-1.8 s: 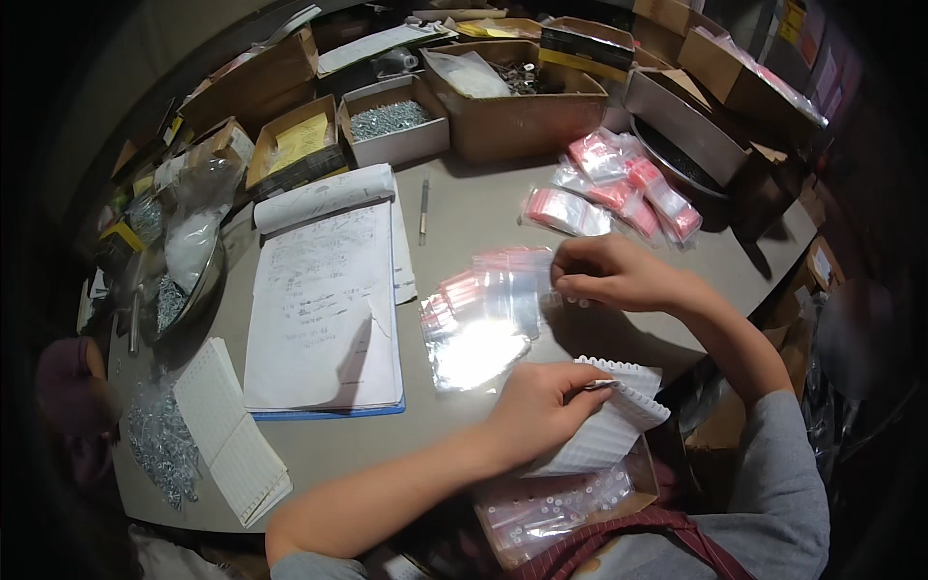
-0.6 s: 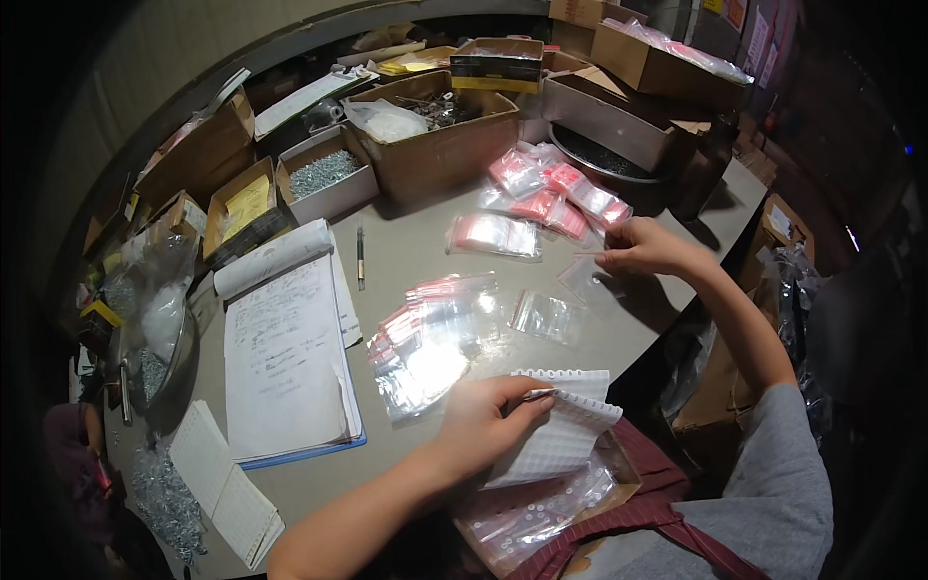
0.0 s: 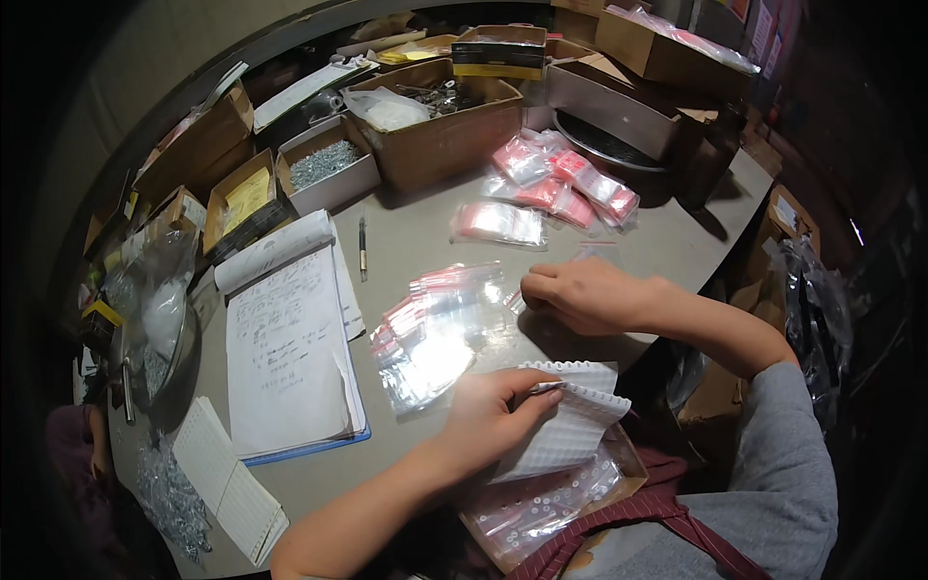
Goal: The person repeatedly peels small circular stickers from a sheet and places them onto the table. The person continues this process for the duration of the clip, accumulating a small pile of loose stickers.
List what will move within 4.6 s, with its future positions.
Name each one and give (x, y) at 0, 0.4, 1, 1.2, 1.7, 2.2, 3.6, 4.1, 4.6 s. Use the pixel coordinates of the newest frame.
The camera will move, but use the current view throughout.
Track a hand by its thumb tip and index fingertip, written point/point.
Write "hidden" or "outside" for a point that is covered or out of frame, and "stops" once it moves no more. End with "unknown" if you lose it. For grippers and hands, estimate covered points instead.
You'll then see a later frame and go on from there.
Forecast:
white sheet of round stickers: (568, 418) (573, 406) (570, 413) (580, 416) (583, 416) (584, 416) (584, 414) stops
small clear zip bag: (596, 255) (596, 255) (596, 255) (596, 255) (589, 259) (579, 275) (551, 272) (577, 281) (574, 308)
small stack of clear zip bags: (531, 310) (530, 319) (512, 333) (508, 343) (526, 333) stops
left hand: (554, 399)/(554, 382) (551, 409)/(562, 394) (555, 435)/(570, 419) (557, 440)/(569, 423) (554, 438)/(567, 420) (551, 435)/(567, 417) (553, 435)/(566, 418) (554, 430)/(574, 411) (549, 437)/(580, 415)
right hand: (545, 315)/(541, 299) (528, 328)/(526, 310) (531, 335)/(531, 324) (522, 351)/(518, 337) (573, 295)/(567, 270) (588, 316)/(566, 291) (566, 282)/(538, 271) (578, 290)/(563, 264) (571, 311)/(548, 286)

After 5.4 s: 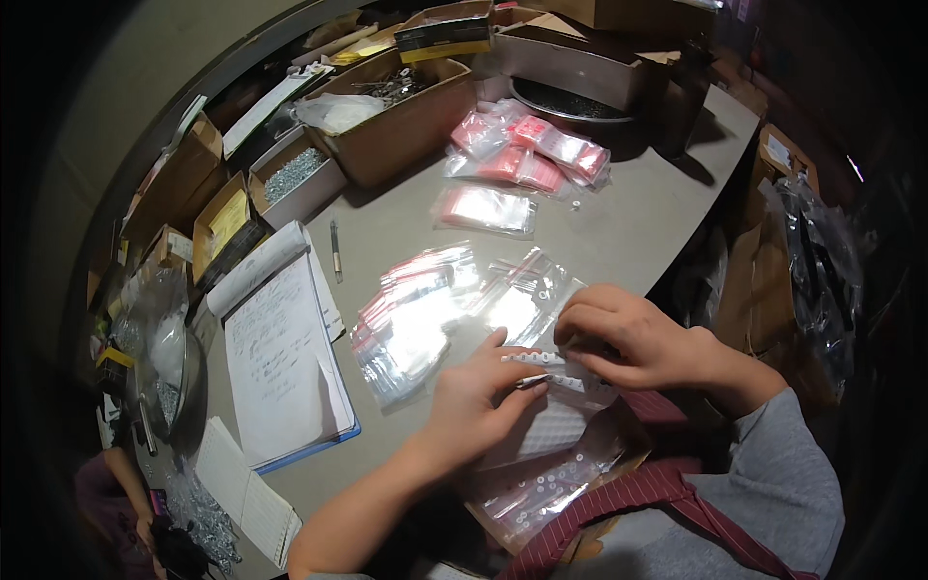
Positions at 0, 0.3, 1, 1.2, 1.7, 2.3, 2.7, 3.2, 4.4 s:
small clear zip bag: (544, 286) (544, 286) (511, 282) (541, 273) stops
right hand: (587, 353)/(572, 337) (593, 362)/(588, 349) (516, 283)/(529, 270) (553, 328)/(559, 311) (585, 394)/(568, 383) (591, 200)/(592, 200) (593, 205)/(593, 195) (568, 279)/(561, 262) (574, 351)/(571, 335)

